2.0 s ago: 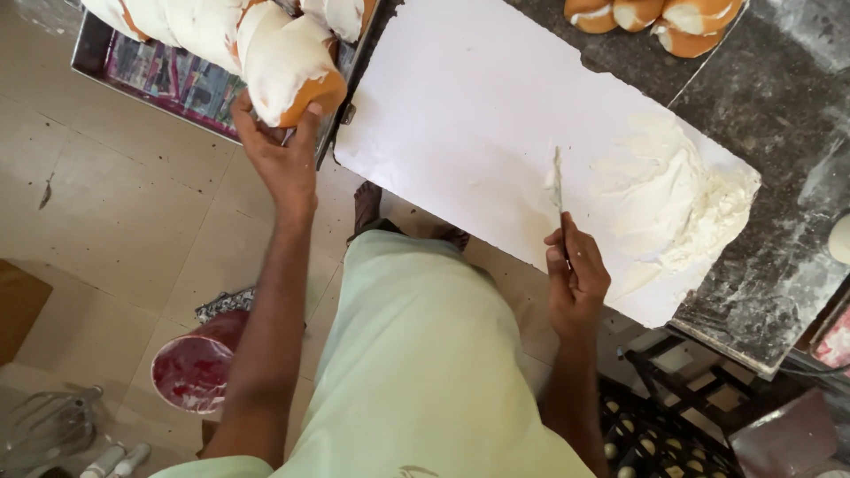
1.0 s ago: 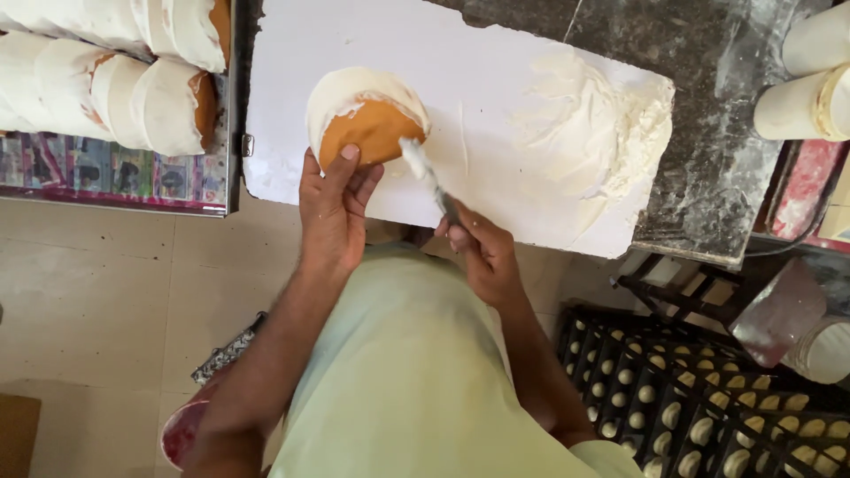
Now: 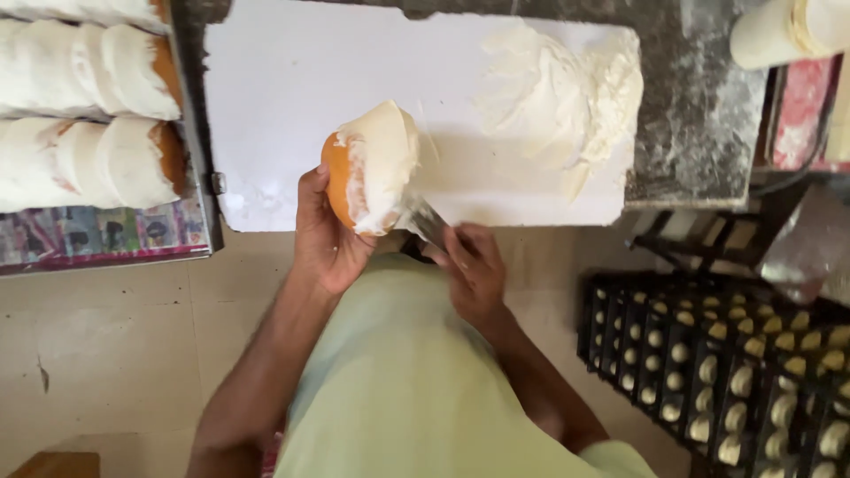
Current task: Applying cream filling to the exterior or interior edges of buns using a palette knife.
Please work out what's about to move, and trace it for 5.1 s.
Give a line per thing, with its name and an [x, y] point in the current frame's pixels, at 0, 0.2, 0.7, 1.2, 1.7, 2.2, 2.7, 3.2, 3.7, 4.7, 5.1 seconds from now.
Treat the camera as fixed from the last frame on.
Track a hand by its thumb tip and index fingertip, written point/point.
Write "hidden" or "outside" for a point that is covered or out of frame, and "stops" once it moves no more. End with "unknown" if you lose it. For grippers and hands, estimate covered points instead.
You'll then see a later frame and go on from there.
palette knife with blue handle: [430, 226] [479, 191] [430, 185] [413, 185] [386, 155] [508, 208] [500, 257] [491, 293] [320, 232] [264, 235] [330, 228]
bun thickly coated with cream: [372, 169] [364, 157] [299, 120] [300, 139] [318, 138] [291, 115] [295, 138] [245, 188] [94, 290] [84, 283] [187, 209]
left hand: [327, 165]/[369, 140] [313, 156]/[354, 131] [278, 163]/[276, 121] [321, 182]/[221, 154] [352, 170]/[263, 145] [323, 150]/[238, 124] [322, 166]/[251, 138] [263, 214]/[186, 203] [113, 304]/[50, 324] [102, 300]/[39, 319] [210, 232]/[152, 231]
right hand: [442, 252]/[448, 228] [475, 227]/[470, 202] [441, 225]/[438, 190] [415, 219]/[407, 166] [403, 209]/[393, 159] [512, 241]/[508, 223] [506, 275]/[505, 254] [480, 272]/[473, 278] [315, 232]/[300, 193] [250, 230]/[232, 195] [323, 223]/[305, 183]

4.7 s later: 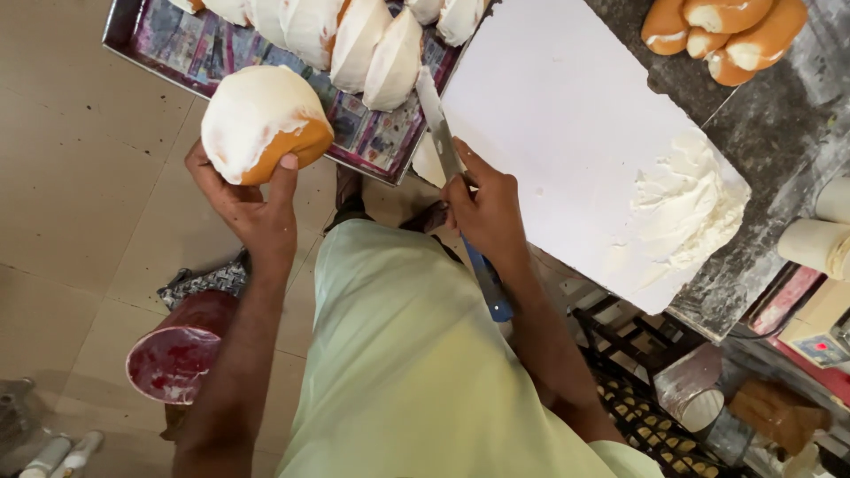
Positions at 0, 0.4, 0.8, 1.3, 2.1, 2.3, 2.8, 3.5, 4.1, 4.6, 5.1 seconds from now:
palette knife with blue handle: [460, 189] [525, 221] [586, 256] [591, 259] [594, 257] [592, 257] [590, 258] [605, 258] [649, 319] [687, 297] [703, 266]
bun thickly coated with cream: [266, 125] [402, 119] [427, 83] [405, 63] [387, 47] [396, 47] [401, 56] stops
left hand: [290, 157]/[222, 138] [412, 155]/[368, 121] [435, 117]/[402, 89] [412, 112]/[364, 83] [443, 140]/[422, 93] [446, 140]/[421, 92] [459, 146]/[441, 101] [501, 200]/[500, 162] [616, 90]/[660, 66] unknown
right hand: [455, 178]/[452, 136] [523, 213]/[529, 170] [586, 248]/[600, 215] [591, 251]/[606, 219] [594, 252]/[609, 220] [592, 253]/[608, 221] [591, 253]/[606, 222] [598, 260]/[614, 219] [631, 325]/[633, 312] [661, 324]/[684, 317] [682, 279]/[698, 267]

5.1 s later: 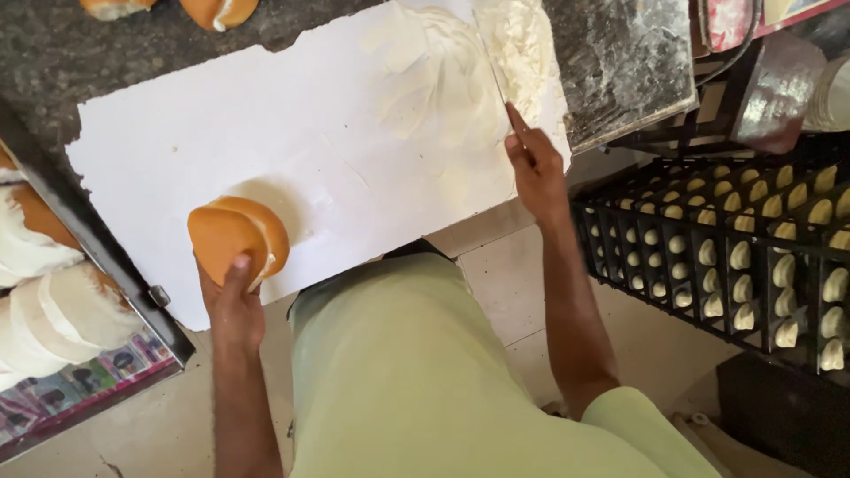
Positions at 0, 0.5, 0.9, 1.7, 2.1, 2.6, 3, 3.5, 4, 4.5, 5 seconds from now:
palette knife with blue handle: [509, 109] [493, 175] [393, 210] [449, 245] [373, 252] [344, 222] [378, 232] [388, 202] [364, 250] [342, 207] [491, 183]
golden split bun with cream filling: [238, 242] [236, 272] [320, 244] [271, 269] [271, 287] [225, 273] [233, 272] [241, 293] [202, 261] [237, 250] [168, 286]
left hand: [243, 256]/[215, 226] [203, 284]/[213, 247] [267, 237]/[308, 220] [218, 266]/[247, 242] [214, 278]/[268, 246] [172, 273]/[222, 233] [155, 264]/[223, 231] [183, 284]/[248, 242] [150, 265]/[194, 219] [155, 266]/[205, 219] [105, 300]/[126, 251]
right hand: [505, 142]/[510, 112] [511, 189]/[502, 183] [406, 246]/[385, 221] [459, 246]/[442, 236] [386, 262]/[367, 248] [397, 236]/[363, 220] [401, 265]/[375, 241] [403, 234]/[392, 214] [396, 254]/[357, 245] [369, 244]/[353, 200] [484, 213]/[481, 201]

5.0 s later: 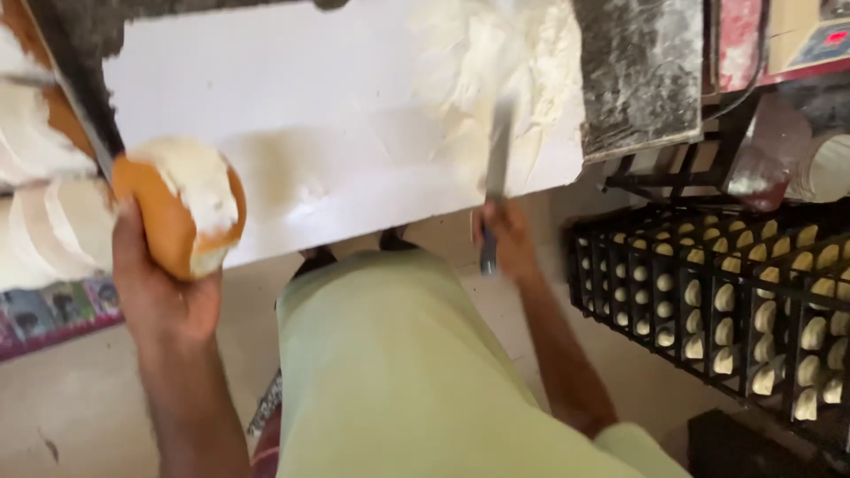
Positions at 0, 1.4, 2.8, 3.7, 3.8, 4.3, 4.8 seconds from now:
palette knife with blue handle: [497, 173] [450, 134] [490, 144] [535, 149] [482, 153] [479, 108] [484, 146]
golden split bun with cream filling: [179, 206] [202, 203] [200, 206] [209, 209] [211, 202] [228, 192] [226, 189]
left hand: [119, 203]/[145, 164] [150, 195]/[176, 168] [152, 197]/[180, 171] [165, 199]/[187, 175] [167, 196]/[190, 173] [181, 185]/[207, 165] [179, 183]/[207, 163]
right hand: [488, 200]/[485, 190] [483, 169]/[471, 143] [510, 158]/[498, 118] [536, 189]/[531, 171] [521, 182]/[516, 144] [514, 167]/[500, 122] [493, 194]/[493, 188]

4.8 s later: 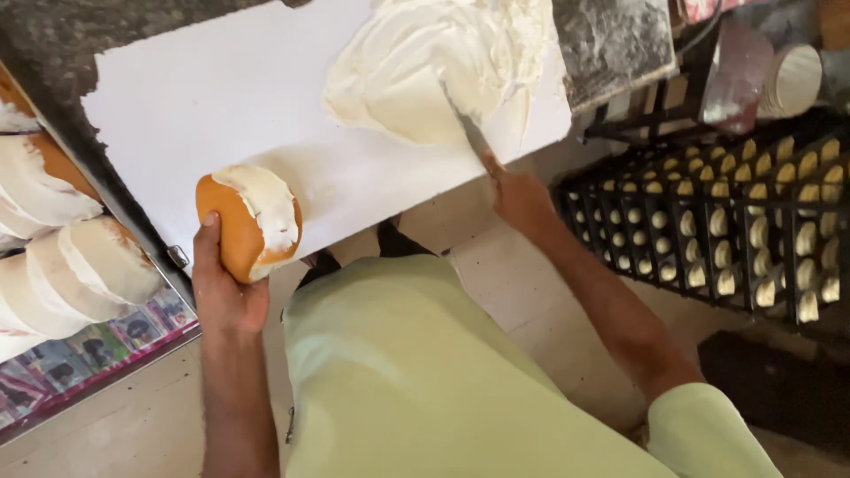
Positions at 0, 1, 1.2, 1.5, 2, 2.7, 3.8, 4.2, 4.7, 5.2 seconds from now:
palette knife with blue handle: [478, 143] [436, 136] [467, 127] [508, 165] [393, 189] [471, 135] [462, 122] [516, 135] [464, 104] [468, 118]
golden split bun with cream filling: [248, 222] [262, 224] [260, 222] [260, 226] [252, 230] [251, 232] [252, 228] [240, 242] [243, 244] [236, 251]
left hand: [206, 223]/[226, 199] [220, 217]/[241, 197] [217, 217]/[239, 197] [220, 219]/[241, 201] [212, 225]/[234, 205] [208, 228]/[230, 204] [211, 223]/[233, 202] [200, 240]/[213, 221] [200, 243]/[215, 219] [193, 249]/[209, 224]
right hand: [495, 187]/[493, 182] [479, 141]/[473, 121] [491, 173]/[481, 139] [516, 215]/[519, 214] [404, 221]/[405, 239] [491, 182]/[494, 160] [490, 173]/[479, 135] [518, 150]/[513, 177] [496, 145]/[476, 112] [501, 158]/[487, 125]

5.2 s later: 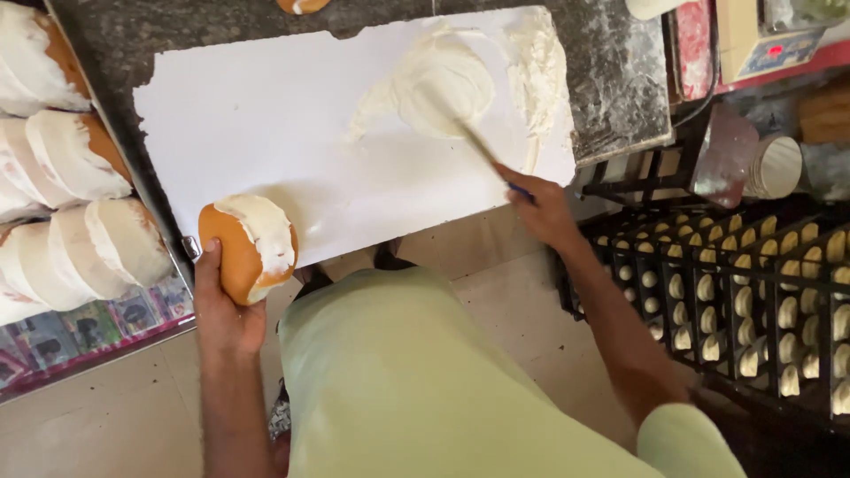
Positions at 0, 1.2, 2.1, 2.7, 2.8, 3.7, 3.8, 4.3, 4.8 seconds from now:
palette knife with blue handle: [483, 149] [464, 143] [391, 220] [478, 148] [477, 164] [399, 172] [386, 223] [462, 146] [462, 195]
golden split bun with cream filling: [248, 248] [250, 232] [250, 242] [263, 242] [252, 246] [236, 256] [233, 257] [265, 257] [282, 252]
left hand: [209, 242]/[226, 219] [212, 227]/[233, 209] [211, 236]/[232, 219] [222, 237]/[241, 218] [216, 239]/[236, 219] [199, 253]/[220, 234] [196, 255]/[218, 234] [226, 251]/[248, 231] [247, 244]/[267, 224]
right hand: [510, 189]/[501, 157] [484, 194]/[472, 161] [412, 242]/[419, 267] [502, 208]/[500, 172] [494, 229]/[495, 213] [419, 207]/[429, 218] [409, 251]/[421, 260] [496, 206]/[486, 170] [464, 244]/[467, 220]

